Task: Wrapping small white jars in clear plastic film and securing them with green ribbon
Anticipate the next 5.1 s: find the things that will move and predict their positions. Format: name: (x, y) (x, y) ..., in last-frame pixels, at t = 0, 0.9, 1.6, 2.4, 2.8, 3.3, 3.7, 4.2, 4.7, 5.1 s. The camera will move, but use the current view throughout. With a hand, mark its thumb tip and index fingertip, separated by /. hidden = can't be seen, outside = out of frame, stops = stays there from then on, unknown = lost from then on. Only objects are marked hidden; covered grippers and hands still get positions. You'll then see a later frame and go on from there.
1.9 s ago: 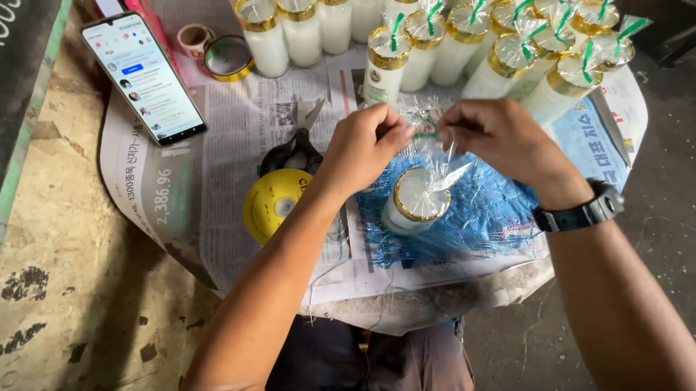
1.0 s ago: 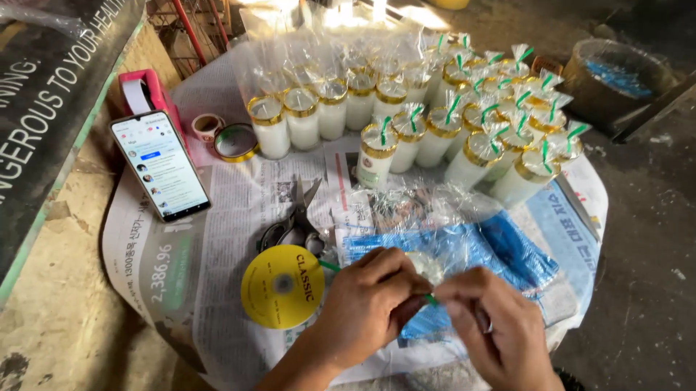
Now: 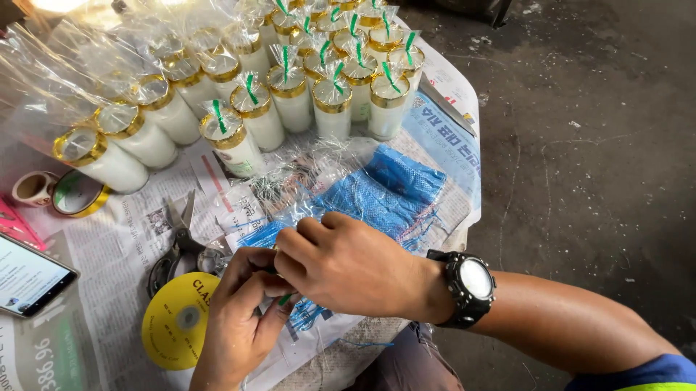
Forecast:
white gold-rimmed jar in clear film: (278, 263) (268, 278) (270, 276) (268, 276) (271, 275) (267, 278) (267, 279) (247, 280) (239, 282) (246, 280)
yellow spool of green ribbon: (187, 319) (187, 319) (187, 319) (187, 319) (187, 319) (187, 319) (187, 319) (187, 319) (193, 331) (189, 337)
green ribbon strand: (285, 299) (279, 252) (284, 254) (288, 264) (291, 262) (284, 268) (284, 274) (265, 283) (283, 275) (277, 297)
left hand: (295, 289)/(282, 295) (270, 246)/(262, 248) (266, 259)/(271, 262) (276, 266)/(281, 268) (277, 266)/(283, 264) (261, 288)/(259, 296) (275, 299)/(262, 302) (263, 293)/(259, 313) (302, 304)/(287, 325) (266, 311)/(253, 320)
right hand: (289, 259)/(300, 261) (291, 250)/(288, 248) (295, 258)/(296, 247) (304, 255)/(291, 249) (304, 259)/(307, 259) (310, 255)/(311, 254) (339, 248)/(339, 225) (269, 244)/(256, 247) (269, 242)/(261, 251) (269, 241)/(264, 248)

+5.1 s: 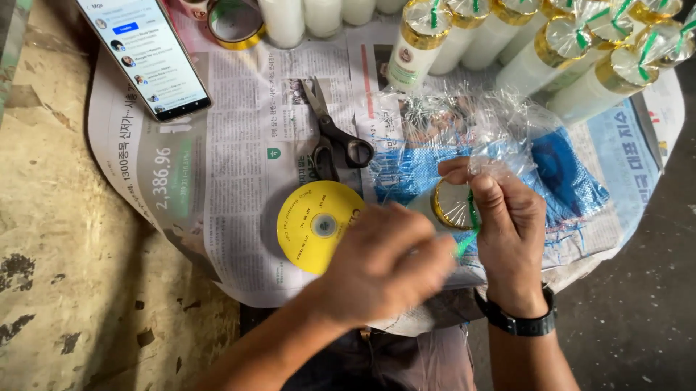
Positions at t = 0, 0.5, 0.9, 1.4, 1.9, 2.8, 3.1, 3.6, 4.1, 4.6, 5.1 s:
white gold-rimmed jar in clear film: (448, 207) (478, 205) (478, 205) (478, 205) (478, 205) (479, 213) (478, 216) (475, 210) (461, 198) outside (674, 84)
black-handled scissors: (328, 129) (330, 118) (330, 117) (355, 22) (453, 321) (371, 205) (408, 177) (382, 154) (310, 134) (309, 125) (286, 103)
yellow spool of green ribbon: (324, 226) (319, 256) stops
green ribbon strand: (465, 241) (458, 255) (424, 234) (435, 231) (435, 240) (444, 234) stops
left hand: (453, 250)/(429, 250) (356, 140)/(334, 108) (335, 139)/(335, 114) (383, 58)/outside (452, 390)/(456, 317) (321, 255)/(367, 180) (343, 207)/(390, 150) (316, 170)/(350, 142) (284, 169)/(290, 140) (288, 162)/(288, 124) (273, 143)/(266, 106)
right hand: (482, 178)/(449, 180) (554, 202)/(535, 150) (476, 219)/(499, 187) (490, 210)/(498, 196) (526, 227)/(521, 228) (464, 179)/(490, 187) (483, 178)/(480, 166) (547, 149)/(546, 135) (433, 229)/(445, 150) outside (658, 44)/outside

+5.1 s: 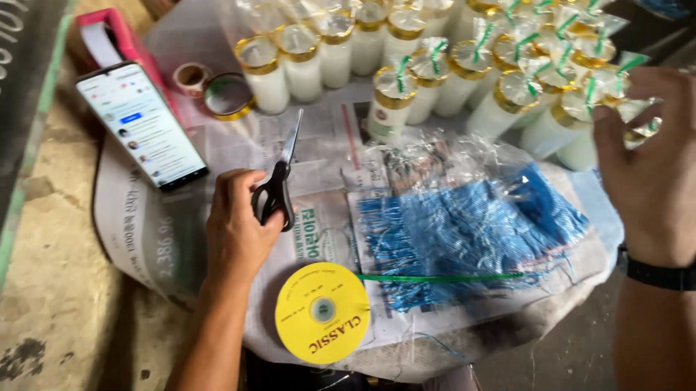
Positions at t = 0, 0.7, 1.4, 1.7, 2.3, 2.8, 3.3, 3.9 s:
white gold-rimmed jar in clear film: hidden hidden hidden (404, 198) (430, 257) (439, 268) stops
black-handled scissors: (281, 174) (275, 169) (268, 166) (256, 173) (297, 195) (290, 221) stops
left hand: (271, 208)/(262, 178) (276, 206)/(260, 179) (271, 204)/(254, 181) (259, 201)/(242, 184) (297, 210)/(300, 214) (318, 172)/(314, 183) (360, 237)/(344, 256) (373, 237)/(404, 264)
right hand: (599, 99)/(630, 78) outside (611, 32)/(597, 28) (526, 90)/(498, 74) (504, 185)/(483, 185) (588, 184)/(586, 204) (403, 240)/(404, 234) (608, 178)/(567, 143)

